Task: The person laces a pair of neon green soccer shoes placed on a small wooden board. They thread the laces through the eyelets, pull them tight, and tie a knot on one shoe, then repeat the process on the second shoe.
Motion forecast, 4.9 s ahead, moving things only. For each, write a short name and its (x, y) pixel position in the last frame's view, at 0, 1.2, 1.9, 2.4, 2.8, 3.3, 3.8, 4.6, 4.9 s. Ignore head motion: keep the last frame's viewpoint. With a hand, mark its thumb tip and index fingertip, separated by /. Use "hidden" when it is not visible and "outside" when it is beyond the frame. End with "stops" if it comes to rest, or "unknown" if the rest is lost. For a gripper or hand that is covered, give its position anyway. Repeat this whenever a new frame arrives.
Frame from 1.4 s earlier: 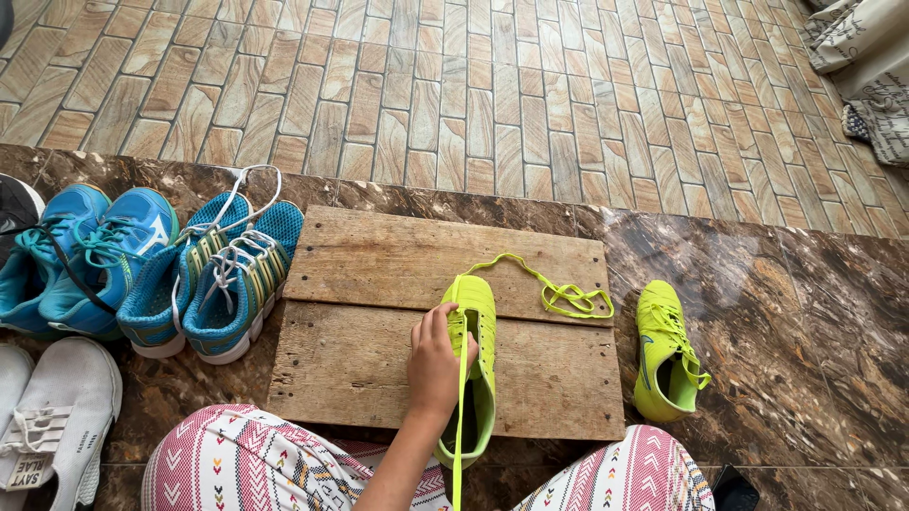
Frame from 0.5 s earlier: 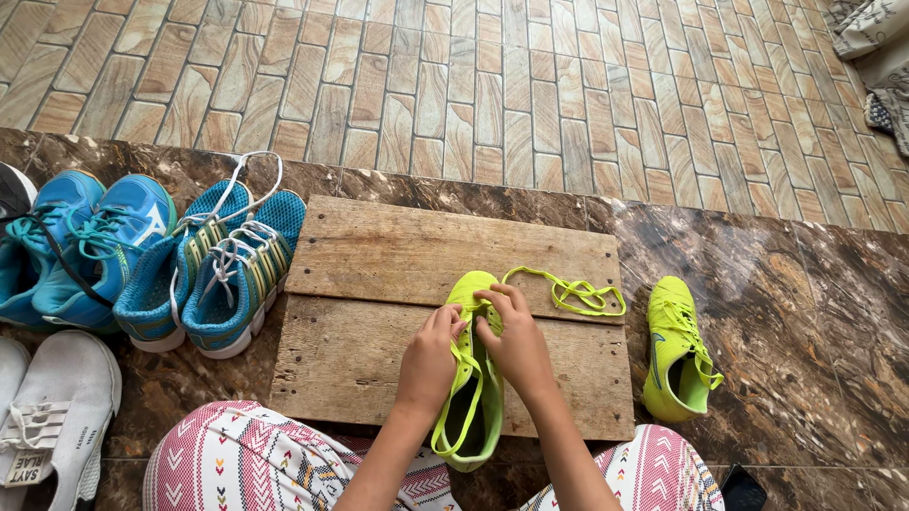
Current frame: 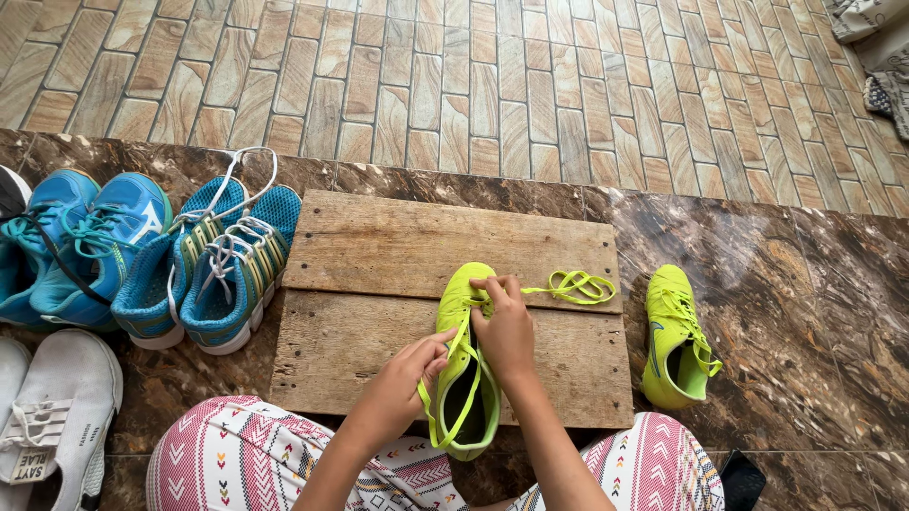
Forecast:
neon green shoelace: (483, 301) (490, 296) (493, 304) (498, 312) (506, 315) (495, 308) (497, 288) (488, 294) (501, 299)
left hand: (447, 360)/(451, 340) (440, 380)/(447, 378) (237, 411)/(255, 428) (431, 312)/(433, 343) (492, 325)/(483, 335) (438, 335)/(452, 314) (479, 319)/(472, 296) (481, 309)/(472, 298) (472, 309)/(471, 301)
right hand: (475, 309)/(477, 285) (480, 298)/(493, 297) (826, 200)/(805, 222) (694, 208)/(679, 217) (557, 261)/(535, 276) (525, 323)/(514, 316) (511, 292)/(500, 281) (491, 298)/(492, 291) (491, 348)/(508, 308)

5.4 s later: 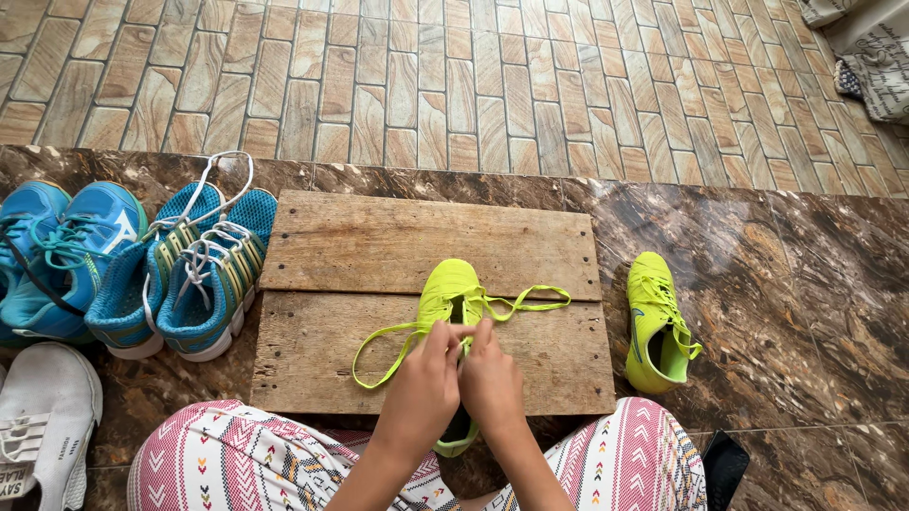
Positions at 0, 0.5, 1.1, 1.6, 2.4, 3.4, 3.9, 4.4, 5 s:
neon green soccer shoe: (453, 352) (449, 358) (452, 354) (456, 353) (452, 360) (450, 359) (452, 358) (445, 356) (438, 395)
neon green shoelace: (469, 304) (466, 326) (466, 328) (477, 349) (456, 318) (461, 318) (463, 337) (460, 333) (483, 322)
left hand: (456, 351)/(460, 338) outside (434, 369)/(435, 312) (436, 364)/(439, 307) (451, 312)/(443, 294) (454, 308)/(441, 295) (443, 339)/(434, 338) (435, 366)/(428, 357) (457, 327)/(464, 320)
right hand: (462, 353)/(480, 334) (458, 344)/(479, 320) (474, 385)/(472, 393) outside (460, 304)/(466, 297) (469, 295)/(465, 293) (472, 382)/(492, 387) (470, 378)/(485, 382) (520, 348)/(528, 375)

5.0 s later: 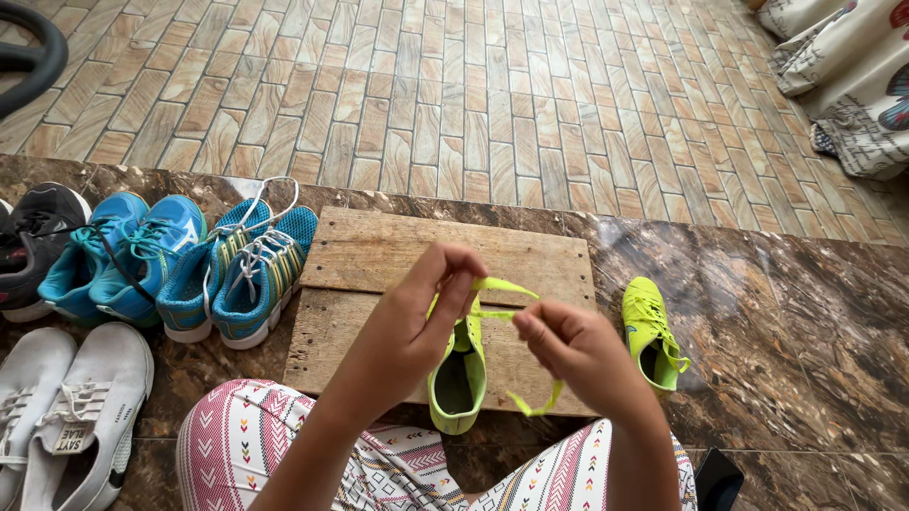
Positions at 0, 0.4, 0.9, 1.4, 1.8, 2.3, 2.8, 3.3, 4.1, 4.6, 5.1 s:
neon green soccer shoe: (456, 363) (456, 363) (456, 363) (456, 363) (456, 363) (450, 334) (450, 328) (451, 324) (454, 336) stops
neon green shoelace: (490, 294) (525, 257) (549, 180) (535, 200) (461, 300) (453, 314) (451, 305) (451, 305) (456, 318) (456, 304) (454, 311)
left hand: (470, 282)/(475, 281) (585, 125)/(585, 100) outside outside (401, 279)/(402, 264) (444, 301)/(442, 289) (448, 295)/(444, 284) (450, 312)/(438, 308) (447, 351)/(442, 348) (452, 296)/(441, 288) (454, 337)/(447, 332)
right hand: (521, 324)/(528, 351) (577, 195)/(555, 222) (665, 19)/outside outside (527, 264)/(516, 257) (473, 298)/(470, 289) (462, 286)/(456, 275) (462, 308)/(476, 300) (462, 324)/(475, 321) (466, 294)/(469, 285) (457, 330)/(469, 330)

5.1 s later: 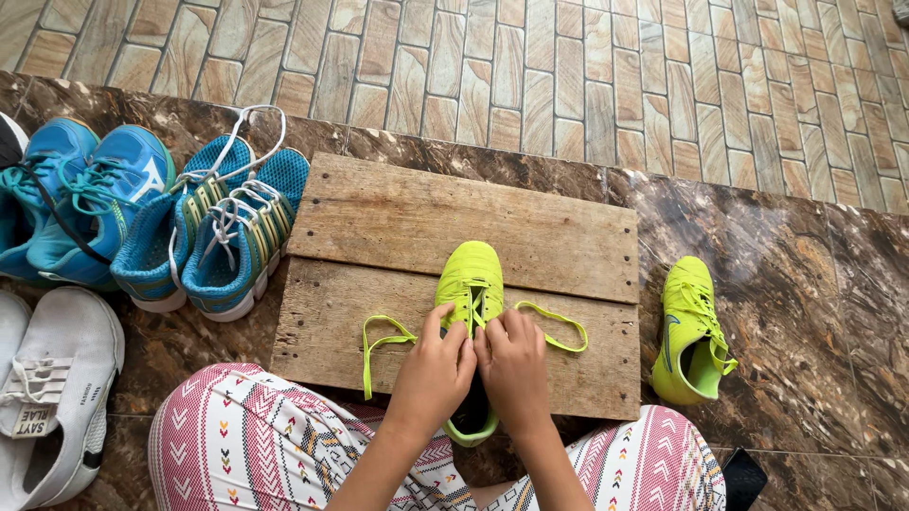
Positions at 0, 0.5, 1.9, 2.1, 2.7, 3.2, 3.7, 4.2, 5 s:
neon green soccer shoe: (472, 338) (473, 360) (473, 360) (473, 360) (473, 360) (473, 360) (464, 308) (473, 283) (473, 283)
neon green shoelace: (473, 308) (533, 273) (505, 206) (565, 198) (719, 152) (717, 212) (499, 269) (465, 247) (471, 271)
left hand: (471, 343)/(463, 333) (538, 269)/(543, 266) (570, 36)/(568, 15) outside unknown
right hand: (475, 333)/(490, 333) (571, 265)/(542, 279) (549, 233)/(536, 225) (741, 75)/(696, 70) unknown

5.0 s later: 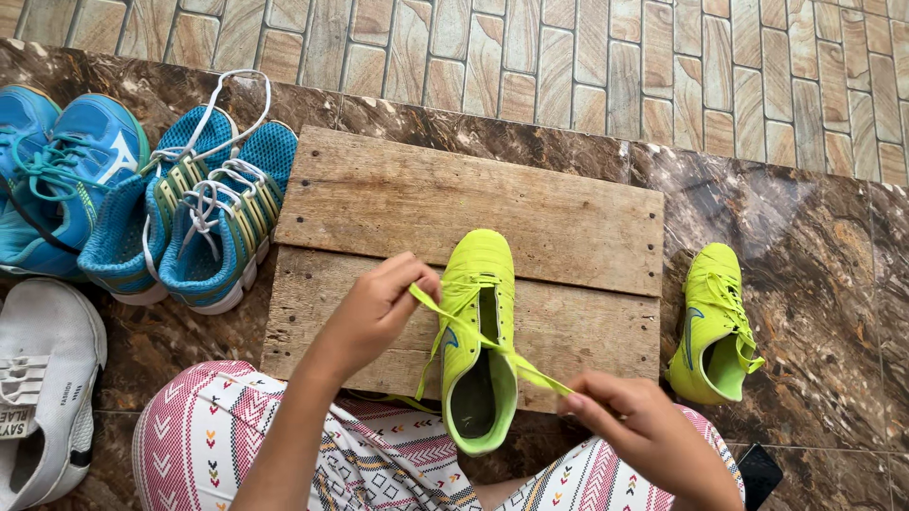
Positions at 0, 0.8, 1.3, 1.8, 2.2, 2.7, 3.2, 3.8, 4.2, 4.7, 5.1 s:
neon green shoelace: (476, 331) (380, 270) (442, 291) (469, 289) (470, 292) (470, 289) (474, 292) (473, 304) (506, 331) (479, 311) (486, 328)
left hand: (431, 286)/(432, 296) (177, 210)/(220, 223) outside/(32, 223) unknown
right hand: (574, 403)/(574, 414) (472, 314)/(478, 311) (626, 359)/(620, 382) (710, 348)/(707, 361) (495, 319)/(495, 308) (481, 314)/(481, 291) (478, 308)/(484, 294) (523, 375)/(519, 372) (765, 502)/outside (486, 335)/(501, 340) (522, 462)/(536, 469)

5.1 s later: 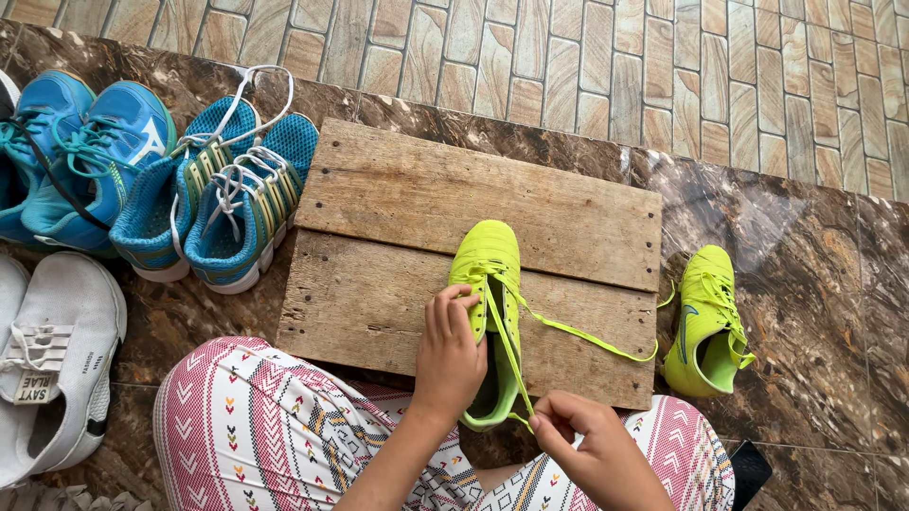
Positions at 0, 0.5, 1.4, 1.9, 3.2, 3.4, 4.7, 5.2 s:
neon green shoelace: (498, 304) (501, 298) (495, 274) (490, 280) (503, 280) (504, 278) (494, 269) (491, 268)
left hand: (485, 334)/(471, 302) (480, 288)/(466, 277) (474, 259)/(469, 256) (478, 271)/(469, 273) (479, 282)/(475, 274) (488, 272)/(476, 269) (476, 268)/(474, 265) (476, 248)/(460, 236)
right hand: (531, 425)/(544, 433) (512, 389)/(531, 379) (485, 305)/(489, 286) (487, 297)/(493, 278) (494, 312)/(502, 308) (496, 310)/(502, 308) (487, 295)/(492, 284) (489, 290)/(492, 281)

